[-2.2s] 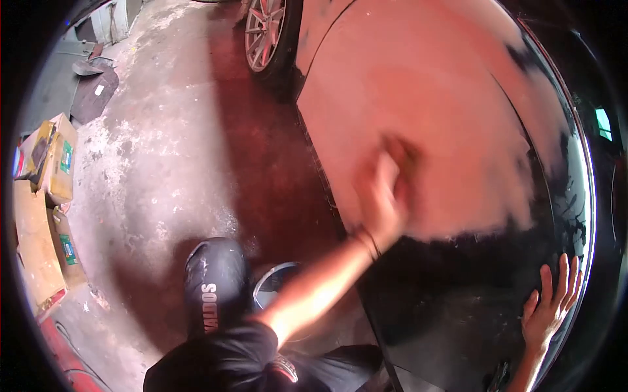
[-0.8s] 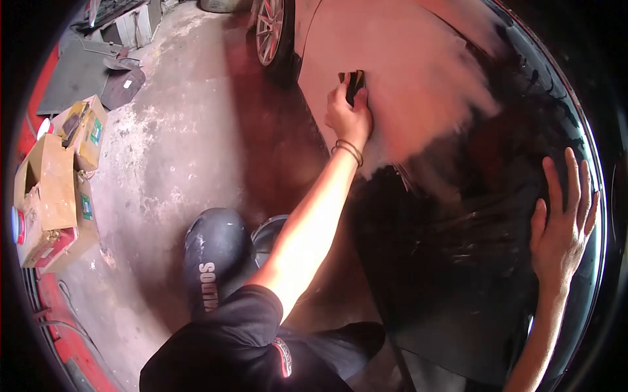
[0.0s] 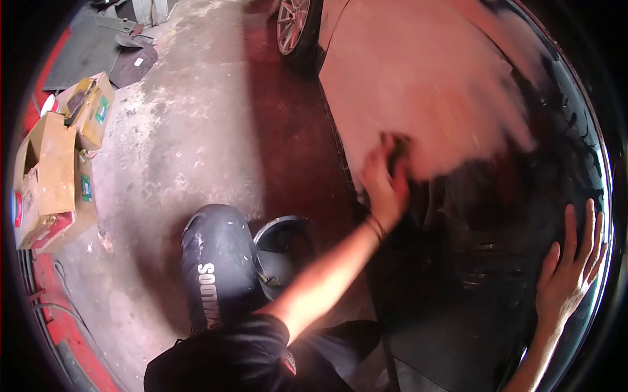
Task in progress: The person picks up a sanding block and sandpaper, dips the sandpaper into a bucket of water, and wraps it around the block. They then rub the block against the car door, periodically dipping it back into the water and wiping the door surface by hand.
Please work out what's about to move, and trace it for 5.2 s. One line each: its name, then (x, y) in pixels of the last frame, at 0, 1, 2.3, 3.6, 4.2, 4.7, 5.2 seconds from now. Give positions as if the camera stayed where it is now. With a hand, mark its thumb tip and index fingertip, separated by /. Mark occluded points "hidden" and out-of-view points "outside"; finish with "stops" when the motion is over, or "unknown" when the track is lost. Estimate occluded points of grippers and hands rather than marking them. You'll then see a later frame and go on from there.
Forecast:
sanding block wrapped in sandpaper: (395, 152) (362, 139) (376, 143) (349, 147) (377, 208) (368, 194) (373, 171)
left hand: (404, 161)/(389, 136) (369, 141)/(354, 128) (379, 147)/(365, 127) (355, 148)/(340, 137) (382, 211)/(366, 195) (376, 197)/(362, 183) (381, 178)/(369, 161)

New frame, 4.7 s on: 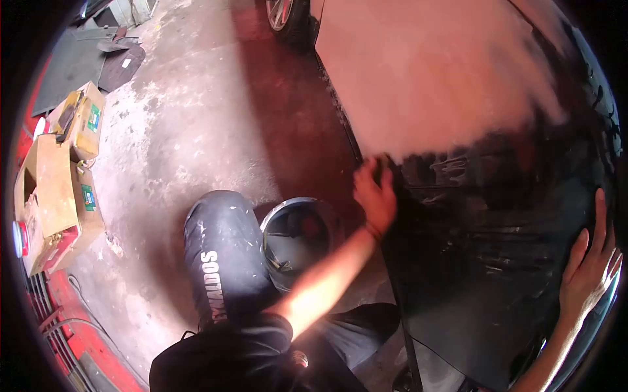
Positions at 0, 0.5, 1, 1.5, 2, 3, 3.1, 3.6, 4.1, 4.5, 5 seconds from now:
sanding block wrapped in sandpaper: (380, 170) (384, 143) (374, 98) (357, 64) (359, 27) (423, 54) outside (353, 24) (330, 42) (336, 60) (328, 70)
left hand: (389, 172)/(373, 158) (393, 150)/(379, 133) (381, 100)/(365, 88) (365, 71)/(353, 58) (365, 36)/(353, 20) (413, 71)/(419, 47) (362, 0)/outside (362, 29)/(348, 17) (337, 43)/(326, 41) (343, 62)/(329, 54) (334, 68)/(323, 62)

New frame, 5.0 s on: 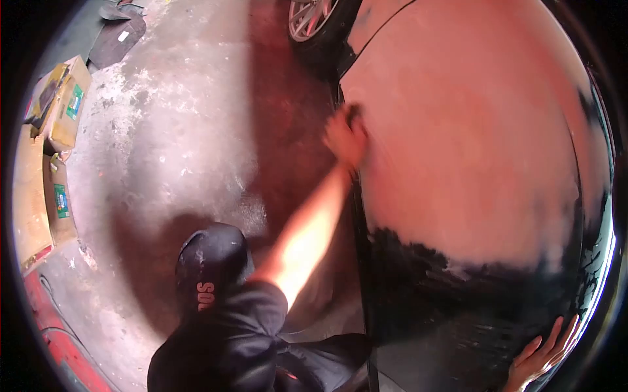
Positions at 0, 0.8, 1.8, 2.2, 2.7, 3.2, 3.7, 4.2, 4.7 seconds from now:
sanding block wrapped in sandpaper: (351, 118) (369, 177) (424, 196) (425, 239) (406, 235) (405, 237) (395, 249) (381, 245) (392, 243)
left hand: (359, 119)/(347, 106) (377, 180)/(363, 163) (423, 207)/(419, 181) (422, 246)/(420, 224) (411, 241)/(401, 219) (412, 242)/(402, 220) (398, 248)/(387, 229) (385, 247)/(374, 229) (398, 246)/(390, 230)

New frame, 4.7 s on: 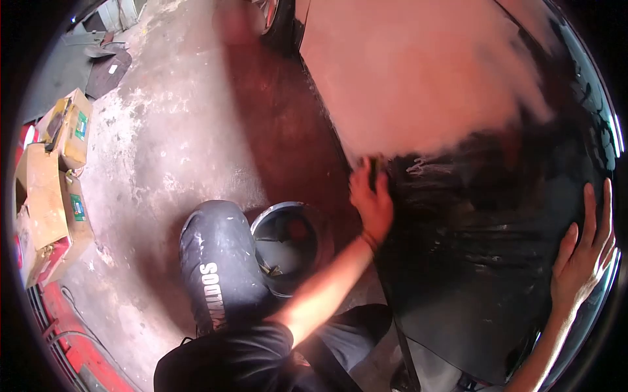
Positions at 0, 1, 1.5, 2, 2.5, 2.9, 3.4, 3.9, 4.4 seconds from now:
sanding block wrapped in sandpaper: (373, 171) (297, 116) (203, 133) (400, 112) (330, 14) (338, 31) (315, 30) (311, 46) (313, 58)
left hand: (381, 174)/(367, 158) (280, 99)/(301, 90) (192, 113)/(207, 106) (408, 122)/(386, 93) (339, 26)/(328, 9) (343, 36)/(336, 27) (323, 32)/(309, 28) (319, 46)/(306, 44) (321, 58)/(307, 56)
right hand: (584, 223)/(591, 186) (404, 238)/(408, 218) (265, 241)/(271, 243) (545, 128)/(540, 91) (576, 217)/(568, 172) (575, 211)/(568, 171) stops

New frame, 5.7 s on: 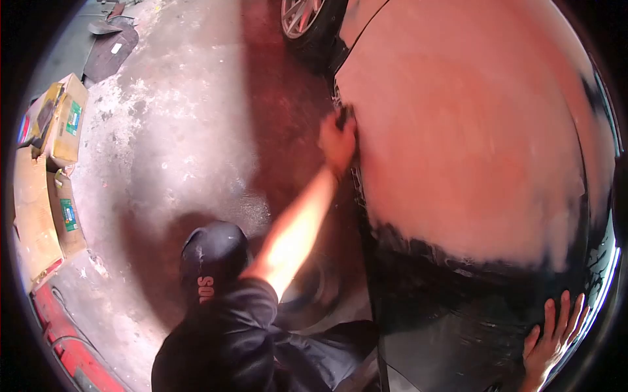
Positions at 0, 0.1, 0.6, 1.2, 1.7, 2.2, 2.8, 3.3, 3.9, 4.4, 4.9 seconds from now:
sanding block wrapped in sandpaper: (342, 118) (338, 100) (339, 114) (369, 198) (394, 206) (384, 163) (424, 175) (449, 240) (486, 265) (523, 271) (474, 179)
left hand: (353, 120)/(341, 109) (345, 108)/(338, 102) (347, 120)/(339, 115) (378, 202)/(364, 187) (405, 214)/(386, 198) (395, 170)/(380, 161) (426, 184)/(419, 164) (440, 252)/(451, 234) (471, 264)/(488, 255) (505, 276)/(534, 267) (460, 201)/(477, 174)
right hand: (544, 324)/(556, 297) (544, 325)/(556, 298) (545, 325)/(556, 299) (551, 324)/(559, 297) (550, 329)/(558, 303) (550, 327)/(557, 301) (549, 325)/(555, 300) (548, 327)/(554, 302) (545, 328)/(554, 312) (543, 330)/(553, 313) (546, 327)/(553, 305)

